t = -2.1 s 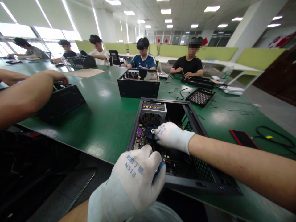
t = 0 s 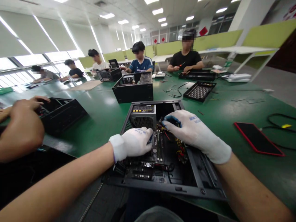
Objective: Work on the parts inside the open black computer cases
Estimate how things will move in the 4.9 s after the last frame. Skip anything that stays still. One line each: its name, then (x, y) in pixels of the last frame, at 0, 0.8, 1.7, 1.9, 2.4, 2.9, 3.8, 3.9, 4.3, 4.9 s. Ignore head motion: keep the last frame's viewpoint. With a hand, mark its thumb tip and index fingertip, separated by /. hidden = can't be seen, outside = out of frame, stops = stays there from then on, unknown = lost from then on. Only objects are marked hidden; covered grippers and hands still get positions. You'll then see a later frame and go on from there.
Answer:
black computer case with dark motherboard: (160, 151) (155, 153) (155, 154) (156, 153) (155, 152) (156, 152) (156, 152) (157, 152) (158, 153) (153, 144)
left hand: (151, 144)/(150, 137) (146, 141)/(149, 135) (146, 141)/(149, 135) (146, 140)/(148, 135) (148, 142)/(149, 135) (147, 143)/(150, 136) (147, 141)/(150, 134) (147, 142)/(150, 135) (148, 144)/(152, 134) (156, 134)/(151, 136)
right hand: (164, 122)/(166, 123) (164, 124)/(166, 120) (164, 123)/(166, 120) (164, 123)/(166, 122) (164, 124)/(166, 121) (164, 124)/(165, 121) (164, 125)/(165, 121) (164, 125)/(165, 122) (165, 123)/(166, 121) (185, 133)/(182, 117)

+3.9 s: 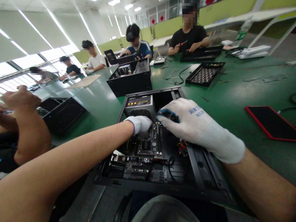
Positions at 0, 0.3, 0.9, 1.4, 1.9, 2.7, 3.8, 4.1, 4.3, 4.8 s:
black computer case with dark motherboard: (157, 145) (158, 145) (156, 136) (120, 126) (95, 121) (60, 114) stops
large black computer case with blue motherboard: (130, 78) (130, 78) (130, 78) (130, 78) (130, 78) (130, 84) (140, 120) (151, 134) (152, 141) (152, 149)
left hand: (146, 136)/(150, 128) (147, 138)/(152, 127) (150, 129)/(145, 132) (97, 166)/(103, 169) (118, 149)/(122, 147) (123, 148)/(124, 148) (108, 140)/(107, 144) (119, 154)/(121, 159) (121, 169)/(120, 173) (128, 183)/(122, 188)
right hand: (159, 118)/(161, 114) (160, 116)/(162, 114) (184, 125)/(181, 107) (123, 108)/(127, 101) unknown

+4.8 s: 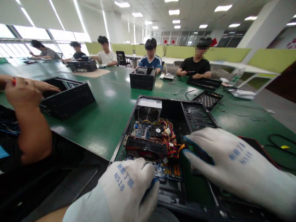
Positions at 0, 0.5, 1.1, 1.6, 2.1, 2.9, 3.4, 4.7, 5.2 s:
square black CPU cooler fan: (159, 131) (158, 130) (168, 126) stops
left hand: (157, 181)/(150, 185) (154, 179)/(148, 185) (154, 180)/(148, 184) (152, 180)/(149, 183) (156, 146)/(158, 145) (156, 140)/(159, 134) stops
right hand: (185, 154)/(186, 144) (156, 139)/(156, 127) (168, 133)/(170, 121) (174, 134)/(172, 122) (170, 133)/(169, 120) (166, 131)/(167, 121) stops

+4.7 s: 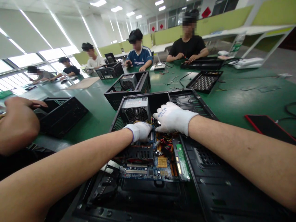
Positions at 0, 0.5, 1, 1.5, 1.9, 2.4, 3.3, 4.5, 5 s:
large black computer case with blue motherboard: (160, 156) (160, 156) (160, 156) (160, 156) (160, 156) (160, 156) (157, 159) hidden (61, 141)
left hand: (149, 141)/(151, 132) (149, 141)/(151, 132) (149, 141)/(151, 133) (149, 142)/(150, 134) (149, 141)/(151, 133) (150, 141)/(151, 133) (151, 133)/(149, 130) unknown
right hand: (155, 130)/(157, 119) (155, 129)/(157, 118) (155, 129)/(157, 118) (155, 130)/(157, 119) (155, 129)/(157, 118) (155, 129)/(157, 119) (183, 120)/(184, 96) unknown

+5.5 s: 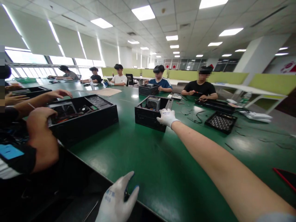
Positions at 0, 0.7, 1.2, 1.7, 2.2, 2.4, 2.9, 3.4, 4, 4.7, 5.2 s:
black computer case with brown motherboard: (154, 112) (165, 133) (205, 179) (224, 196) (225, 197) (224, 196) (225, 196) (228, 196) (210, 192) (209, 192) (208, 190)
round black CPU fan with green label: hidden (192, 164) (192, 164) (192, 164) (180, 162) (188, 160) (206, 153) hidden hidden hidden hidden
left hand: (136, 186)/(133, 172) (152, 181)/(151, 167) outside/(195, 212) outside outside outside outside outside (188, 170)/(187, 161) (176, 168)/(180, 158) (177, 168)/(179, 160)
right hand: (158, 118)/(160, 113) (176, 145)/(184, 145) outside (230, 210)/(228, 197) (187, 174)/(186, 174) (198, 177)/(194, 173) (208, 158)/(207, 157) (215, 151)/(212, 149) (223, 158)/(217, 154) (223, 161)/(218, 156) (223, 161)/(217, 156)

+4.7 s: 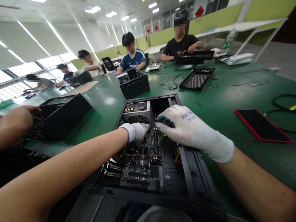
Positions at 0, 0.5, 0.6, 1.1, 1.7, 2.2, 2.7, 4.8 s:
black computer case with brown motherboard: (153, 153) (152, 152) (152, 152) (152, 152) (152, 153) (153, 154) (153, 154) (39, 124)
right hand: (157, 124)/(160, 120) (157, 124)/(160, 120) (157, 124)/(160, 120) (157, 124)/(159, 121) (157, 125)/(160, 120) (157, 124)/(160, 121) (157, 125)/(160, 121) (127, 90)/(128, 86)

